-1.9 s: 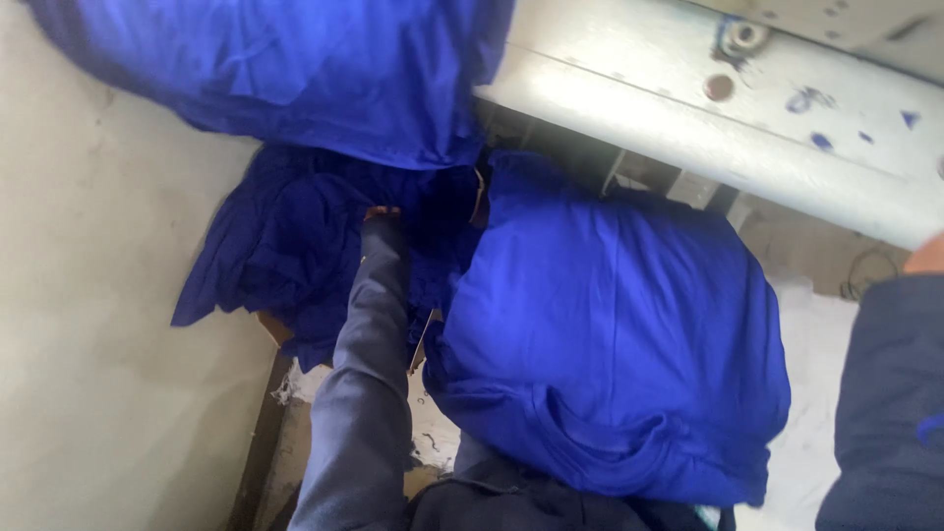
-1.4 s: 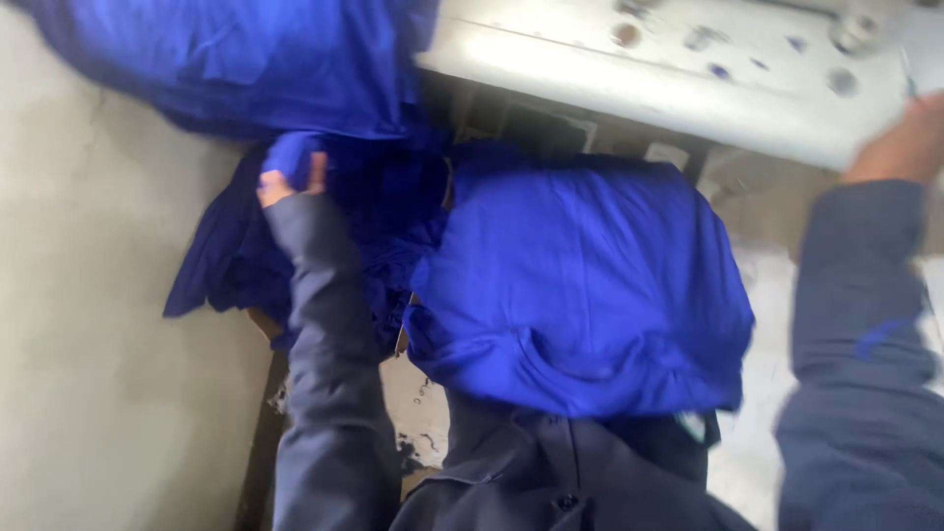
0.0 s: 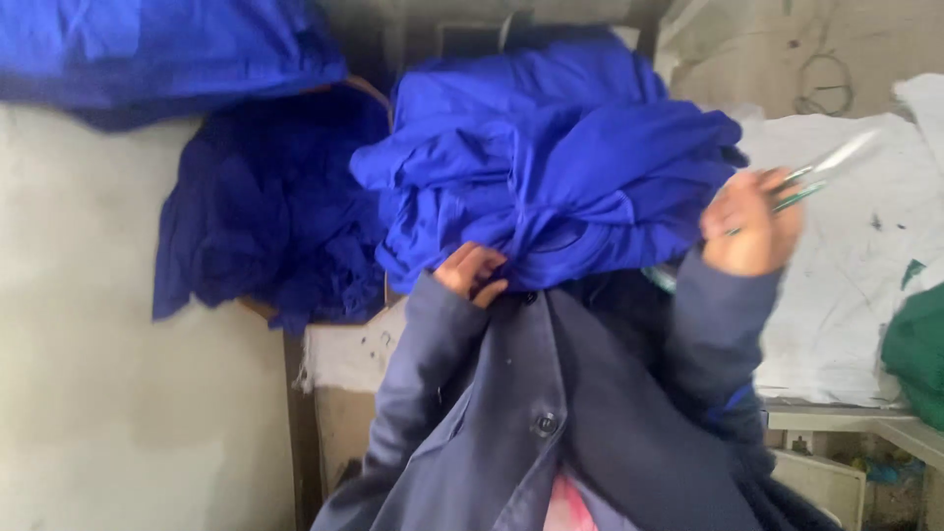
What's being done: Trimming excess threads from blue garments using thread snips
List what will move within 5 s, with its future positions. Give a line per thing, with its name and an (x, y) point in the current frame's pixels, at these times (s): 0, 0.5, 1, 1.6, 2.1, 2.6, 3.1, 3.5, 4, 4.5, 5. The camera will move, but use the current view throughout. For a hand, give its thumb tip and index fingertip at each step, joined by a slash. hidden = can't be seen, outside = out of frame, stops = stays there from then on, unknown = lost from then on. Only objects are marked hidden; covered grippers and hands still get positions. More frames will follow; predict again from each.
royal blue T-shirt: (538, 184) (537, 186) (508, 174) (512, 177) (524, 173) (538, 172) (523, 147) (487, 174) (522, 152) (491, 184) (500, 183)
green-handled thread snips: (804, 180) (709, 192) (661, 203) (472, 304) (477, 300) (749, 167) (841, 103) (513, 275) (771, 119) (515, 236) (528, 221)
left hand: (507, 289)/(500, 262) (451, 276)/(445, 271) (417, 280)/(418, 284) (436, 306)/(436, 302) (454, 295)/(445, 291) (439, 220)/(453, 224) (245, 235)/(222, 221) (472, 255)/(429, 200) (512, 230)/(469, 178) (469, 318)/(496, 293) (463, 190)/(467, 182)
right hand: (738, 178)/(764, 189) (657, 190)/(683, 206) (610, 211)/(630, 227) (484, 293)/(503, 333) (486, 292)/(512, 329) (730, 140)/(731, 164) (745, 96)/(819, 84) (487, 276)/(494, 269) (662, 84)/(717, 72) (486, 250)/(488, 238) (496, 238)/(521, 249)

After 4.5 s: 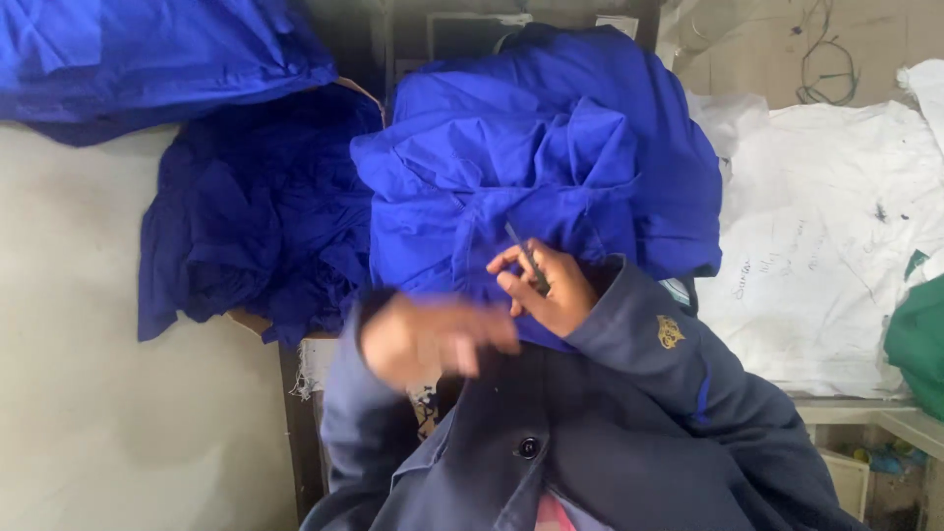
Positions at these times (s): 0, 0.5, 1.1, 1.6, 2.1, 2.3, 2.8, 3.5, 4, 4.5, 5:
royal blue T-shirt: (501, 207) (508, 200) (500, 195) (494, 192) (500, 205) (502, 198) (524, 163) (543, 157) (522, 159) (517, 158) (526, 159)
green-handled thread snips: (529, 263) (542, 245) (484, 268) (480, 274) (499, 308) (518, 301) (788, 171) (659, 184) (759, 170) (585, 218) (598, 242)
left hand: (484, 362)/(511, 330) (468, 208)/(472, 198) (425, 253)/(438, 260) (457, 281)/(470, 280) (406, 245)/(414, 232) (400, 237)/(378, 212) (505, 244)/(473, 210) (411, 225)/(419, 242) (486, 219)/(487, 201) (528, 287)/(510, 278) (497, 214)/(502, 220)
right hand: (498, 279)/(499, 265) (508, 264)/(535, 276) (502, 266)/(511, 310) (495, 261)/(507, 309) (488, 362)/(520, 317) (555, 302)/(567, 290) (782, 174)/(783, 163) (622, 196)/(651, 196) (672, 194)/(704, 186) (554, 197)/(556, 211) (518, 258)/(583, 255)

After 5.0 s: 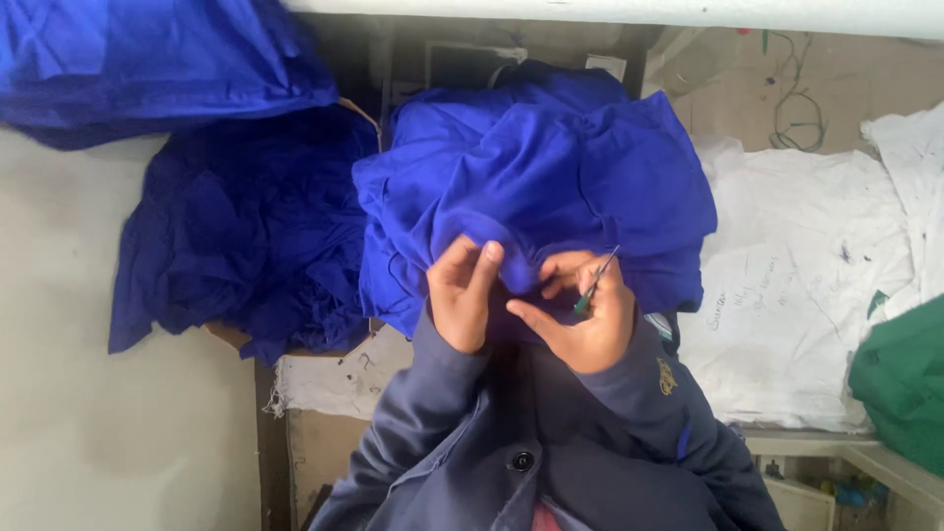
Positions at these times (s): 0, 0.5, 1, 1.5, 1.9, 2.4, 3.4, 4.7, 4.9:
green-handled thread snips: (594, 283) (647, 312) (611, 345) (582, 310) (579, 303) (578, 298) (614, 301) (578, 311) (583, 305)
left hand: (497, 249)/(501, 254) (531, 292)/(482, 221) (535, 294)/(541, 294) (510, 301)/(494, 306) (533, 321)/(513, 318) (542, 329)/(525, 321) (540, 317)/(524, 314) (536, 286)/(492, 300) (536, 286)/(492, 300)
right hand: (517, 294)/(580, 295) (568, 285)/(623, 327) (548, 332)/(604, 349) (561, 327)/(604, 333) (559, 315)/(596, 322) (554, 307)/(597, 319) (567, 282)/(573, 265) (569, 322)/(596, 337) (570, 314)/(598, 330)

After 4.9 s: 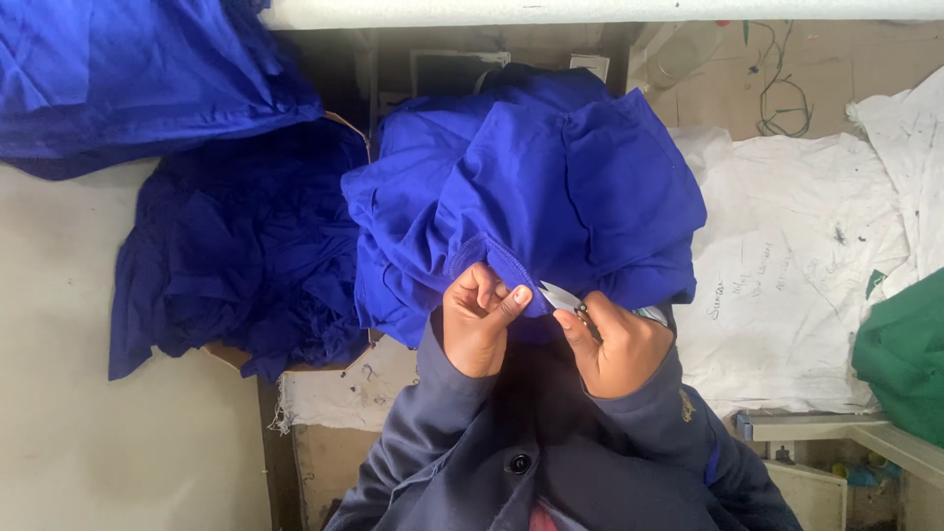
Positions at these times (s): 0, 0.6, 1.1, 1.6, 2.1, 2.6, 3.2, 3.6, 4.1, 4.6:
royal blue T-shirt: (522, 196) (520, 196) (523, 196) (526, 195) (527, 192) (533, 190) (538, 191) (540, 193) (546, 188) (534, 194)
green-handled thread snips: (572, 304) (569, 308) (587, 297) (600, 301) (645, 299) (617, 278) (622, 217) (595, 242) (577, 311) (563, 287)
left hand: (525, 288)/(483, 304) (523, 287)/(481, 305) (526, 288)/(485, 309) (528, 285)/(489, 307) (518, 278)/(486, 300) (503, 292)/(483, 240) (553, 298)/(548, 290) (534, 277)/(531, 274) (542, 279)/(536, 279) (510, 274)/(514, 273)
right hand: (559, 314)/(588, 328) (552, 317)/(584, 330) (552, 293)/(555, 286) (560, 295)/(564, 276) (557, 309)/(617, 325) (537, 291)/(595, 296) (552, 255)/(601, 251) (546, 266)/(583, 268) (548, 282)/(557, 286) (548, 307)/(581, 304)

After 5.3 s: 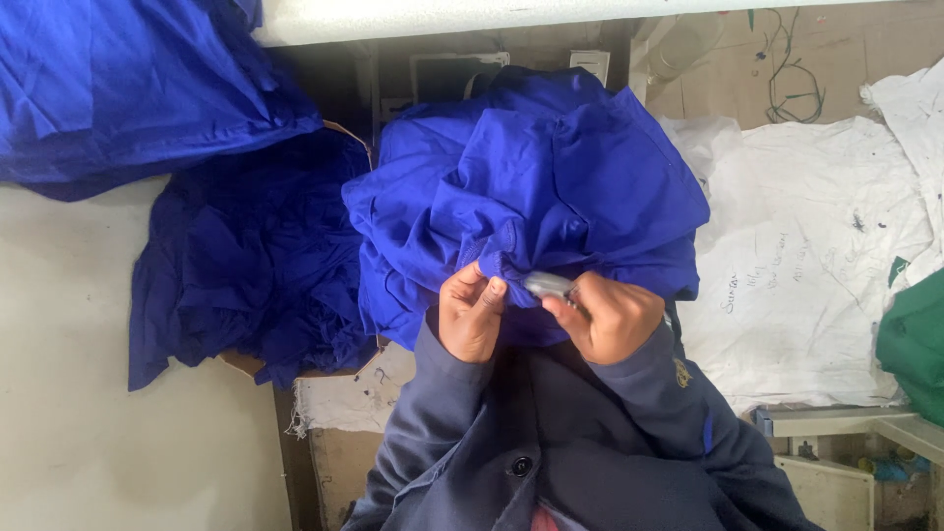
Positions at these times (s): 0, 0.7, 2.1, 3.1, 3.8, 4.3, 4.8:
green-handled thread snips: (561, 289) (539, 302) (536, 301) (540, 300) (571, 307) (583, 312) (573, 278)
right hand: (545, 308)/(581, 309) (520, 320)/(565, 319) (519, 316)/(562, 322) (522, 316)/(565, 318) (534, 321)/(554, 310) (533, 294)/(543, 291) (526, 289)/(526, 278)

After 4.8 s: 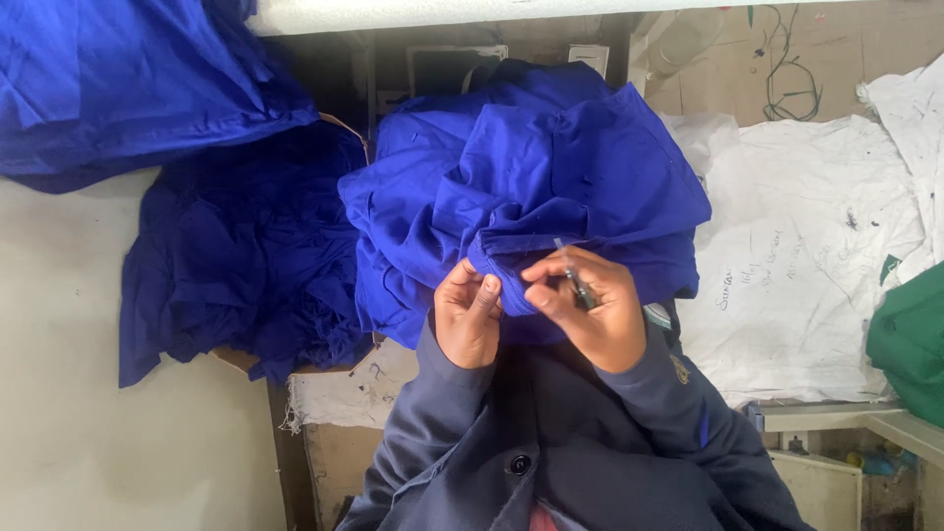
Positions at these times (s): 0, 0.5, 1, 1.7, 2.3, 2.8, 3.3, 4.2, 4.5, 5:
green-handled thread snips: (575, 277) (556, 321) (546, 296) (590, 283) (580, 294) (590, 302) (573, 336) (580, 285) (545, 299) (539, 297)
left hand: (497, 276)/(499, 268) (514, 290)/(505, 280) (513, 293)/(503, 282) (513, 288)/(502, 276) (480, 271)/(481, 251) (509, 284)/(504, 268) (520, 284)/(516, 279) (505, 278)/(504, 271) (497, 277)/(498, 268) (504, 284)/(502, 275)
right hand: (528, 288)/(528, 277) (525, 312)/(548, 306) (530, 313)/(571, 312) (586, 302)/(599, 313) (515, 310)/(569, 313) (518, 302)/(568, 319) (528, 287)/(568, 336) (541, 305)/(582, 311) (541, 315)/(569, 320) (525, 313)/(564, 318)

